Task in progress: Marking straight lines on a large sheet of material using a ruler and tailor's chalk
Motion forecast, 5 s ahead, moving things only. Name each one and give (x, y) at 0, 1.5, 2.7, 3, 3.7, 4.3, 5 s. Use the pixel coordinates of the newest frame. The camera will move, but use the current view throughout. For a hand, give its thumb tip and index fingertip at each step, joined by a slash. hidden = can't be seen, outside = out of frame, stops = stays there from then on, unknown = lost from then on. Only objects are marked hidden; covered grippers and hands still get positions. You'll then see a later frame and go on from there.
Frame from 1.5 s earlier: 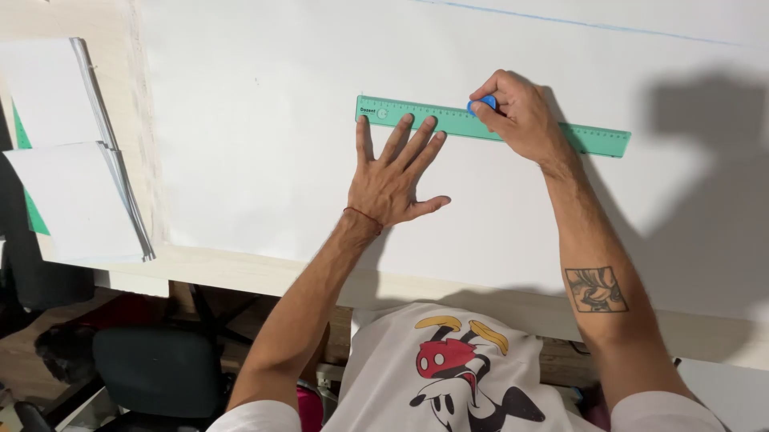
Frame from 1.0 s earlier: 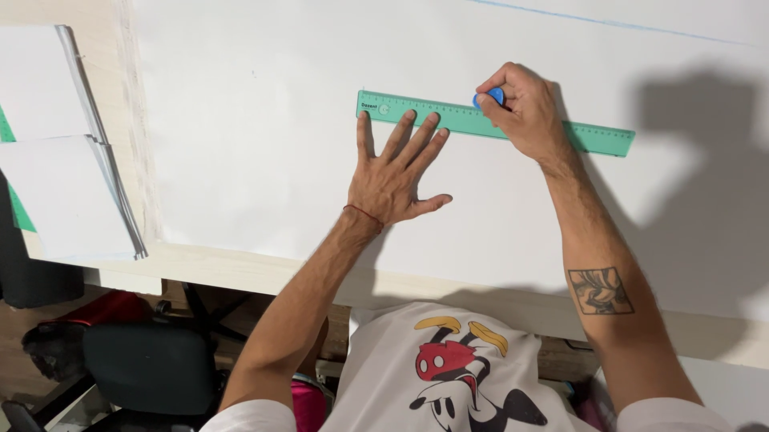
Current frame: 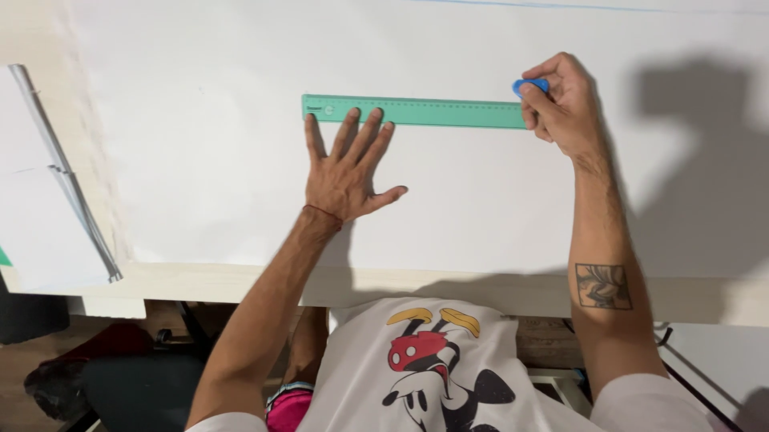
green plastic ruler: (433, 113) (435, 113) (471, 121) (482, 123) (477, 117) (477, 115) (471, 115)
blue tailor's chalk: (531, 86) (535, 90) (575, 147) (585, 150) (566, 101) (468, 99) (466, 95)
left hand: (408, 191)/(390, 122) (408, 190)/(391, 121) (447, 188)/(432, 128) (451, 191)/(439, 131) (451, 182)/(438, 127) (447, 178)/(434, 124) (442, 179)/(431, 124)
right hand: (521, 87)/(530, 82) (523, 91)/(534, 89) (572, 149)/(571, 139) (583, 152)/(582, 143) (563, 103)/(564, 97) (459, 97)/(470, 99) (456, 94)/(465, 96)

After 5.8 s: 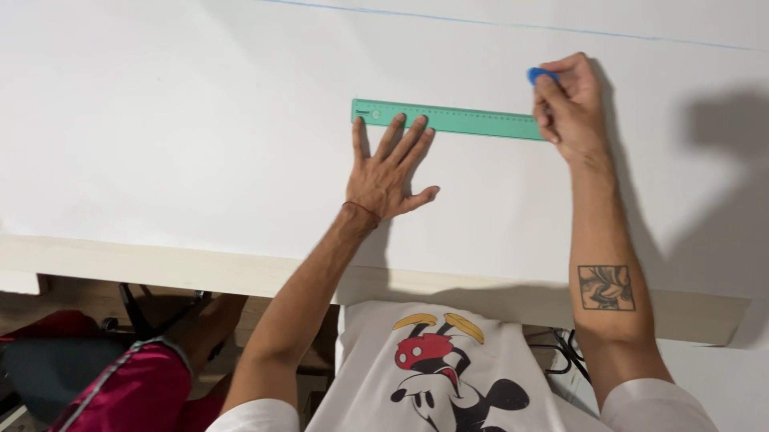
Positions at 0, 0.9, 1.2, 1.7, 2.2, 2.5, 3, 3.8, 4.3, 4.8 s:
green plastic ruler: (477, 122) (496, 120) (493, 120) (495, 121) (498, 119) (501, 116) (520, 100) (527, 103) stops
blue tailor's chalk: (542, 76) (582, 110) (582, 109) (584, 106) (641, 103) (625, 145) (627, 136) (560, 97) (518, 87) (523, 84)
left hand: (439, 190)/(431, 129) (463, 186)/(452, 125) (461, 187)/(449, 125) (460, 189)/(449, 126) (456, 186)/(450, 124) (456, 187)/(454, 122) (475, 170)/(469, 105) (479, 177)/(469, 110) stops
right hand: (537, 77)/(549, 72) (573, 114)/(579, 111) (573, 113)/(580, 112) (572, 111)/(579, 108) (634, 102)/(644, 104) (619, 147)/(620, 134) (623, 138)/(624, 120) (551, 97)/(563, 77) (508, 86)/(516, 88) (512, 82)/(518, 85)

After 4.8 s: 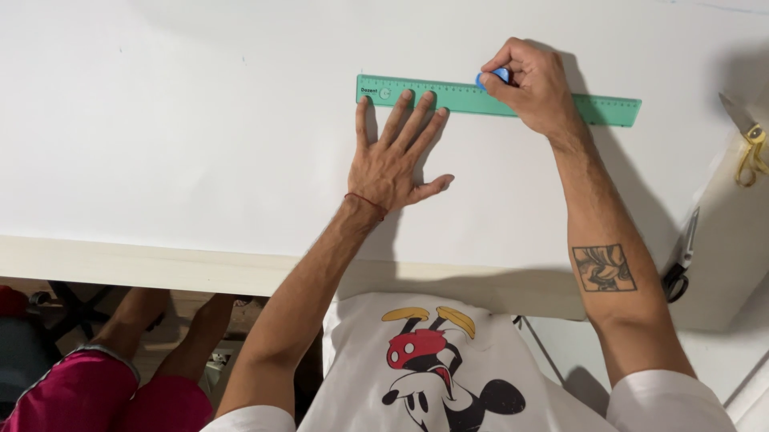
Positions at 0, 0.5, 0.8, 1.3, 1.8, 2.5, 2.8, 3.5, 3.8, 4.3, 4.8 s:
green plastic ruler: (496, 103) (497, 103) (498, 104) (478, 97) (476, 98) (481, 98) (482, 97) (515, 102) (571, 106) (569, 102) (571, 100)
blue tailor's chalk: (494, 78) (495, 79) (496, 75) (593, 76) (586, 79) (587, 81) (591, 75) (644, 109) (696, 121) (687, 122) (700, 122)
left hand: (454, 178)/(444, 109) (454, 178)/(444, 108) (454, 180)/(446, 111) (441, 176)/(431, 105) (436, 179)/(422, 104) (439, 178)/(425, 104) (440, 177)/(425, 101) (471, 179)/(466, 109) (525, 179)/(525, 113) (530, 172)/(529, 112) (536, 174)/(529, 110)
right hand: (483, 76)/(488, 79) (481, 76)/(491, 78) (481, 73)/(489, 75) (580, 78)/(589, 73) (572, 81)/(580, 82) (571, 84)/(579, 85) (572, 75)/(583, 76) (636, 99)/(646, 95) (695, 114)/(703, 108) (684, 115)/(689, 111) (702, 115)/(699, 113)

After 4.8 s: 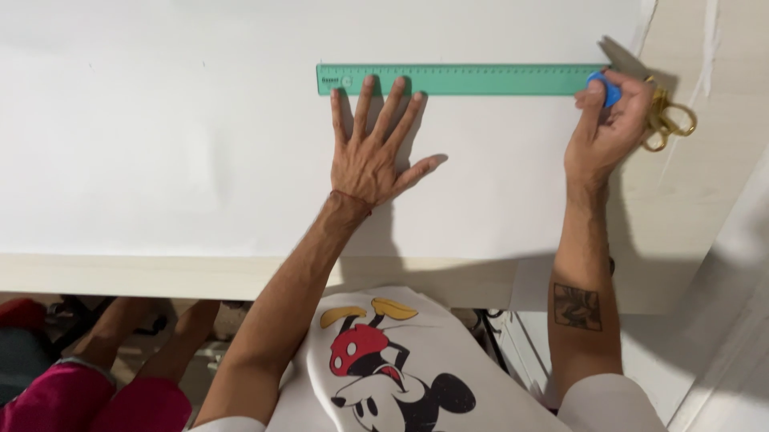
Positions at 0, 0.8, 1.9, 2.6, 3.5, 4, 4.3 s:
green plastic ruler: (465, 79) (464, 81) (465, 80) (467, 77) (395, 212) (302, 224) (175, 218)
blue tailor's chalk: (604, 89) (597, 47) (590, 47) (640, 19) (533, 226) (443, 234) (319, 241)
left hand: (446, 161)/(423, 95) (440, 162)/(419, 94) (443, 163)/(422, 93) (446, 156)/(427, 87) (371, 217)/(330, 206) (277, 229)/(221, 219) (160, 221)/(80, 203)
right hand: (602, 81)/(605, 79) (583, 41)/(599, 40) (572, 46)/(587, 47) (632, 1)/(650, 7) (517, 232)/(523, 222) (430, 234)/(437, 228) (306, 244)/(313, 233)

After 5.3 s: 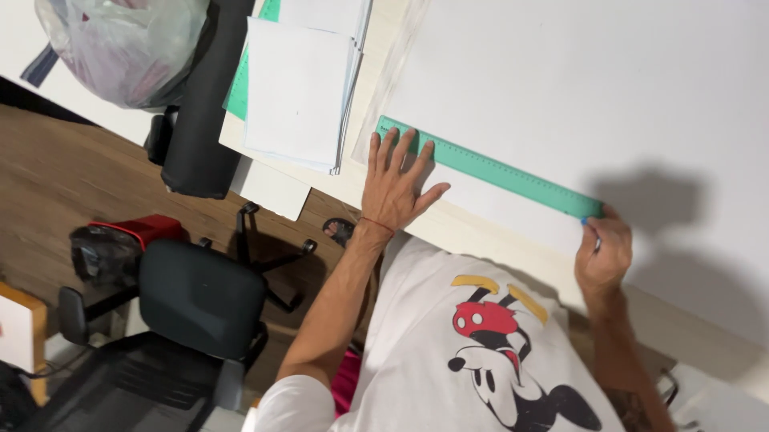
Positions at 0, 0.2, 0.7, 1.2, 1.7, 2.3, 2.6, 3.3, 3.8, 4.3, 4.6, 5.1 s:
blue tailor's chalk: (588, 224) (579, 224) (597, 211) (501, 146) (491, 153) (490, 152) (491, 150) (492, 149) (593, 159) (574, 188) stops
left hand: (452, 186)/(433, 143) (450, 186)/(432, 142) (449, 185)/(431, 141) (450, 184)/(432, 145) (449, 182)/(431, 144) (450, 181)/(431, 142) (450, 181)/(431, 141) (450, 180)/(431, 140) (466, 173)/(429, 151) (462, 167)/(425, 149) stops
right hand: (585, 226)/(590, 222) (586, 232)/(586, 225) (599, 209)/(602, 205) (490, 141)/(497, 145) (483, 152)/(492, 153) (482, 151)/(493, 153) (482, 148)/(493, 152) (481, 145)/(492, 152) (592, 159)/(602, 159) (567, 187)/(578, 187) (568, 192)/(580, 195) (569, 193)/(579, 196)

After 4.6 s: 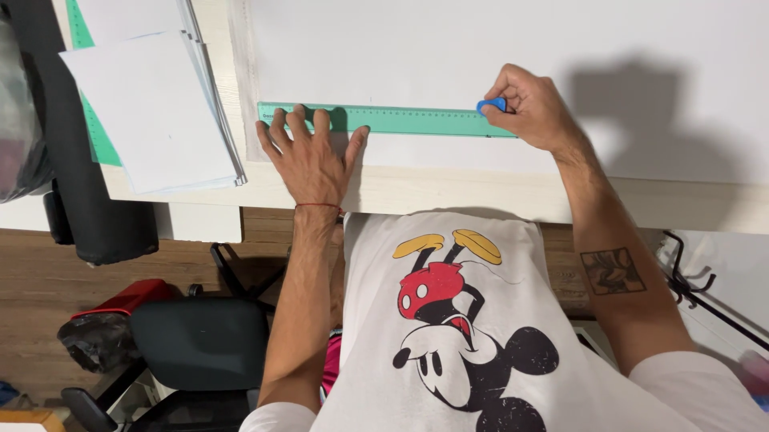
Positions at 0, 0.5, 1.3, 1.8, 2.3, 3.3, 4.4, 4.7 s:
green plastic ruler: (389, 120) (389, 119) (389, 120) (418, 123) (599, 130) (615, 129) stops
blue tailor's chalk: (493, 106) (492, 106) (496, 101) (553, 122) (727, 144) (618, 100) (602, 107) (606, 103)
left hand: (365, 125)/(321, 126) (366, 124)/(320, 124) (367, 126)/(323, 121) (384, 143)/(349, 118) (538, 182)/(532, 133) (543, 182)/(540, 134) stops
right hand: (484, 108)/(495, 107) (485, 109)/(495, 108) (483, 102)/(497, 105) (544, 121)/(554, 113) (732, 137)/(737, 139) (612, 98)/(618, 97) (589, 108)/(598, 107) (592, 105)/(605, 103)

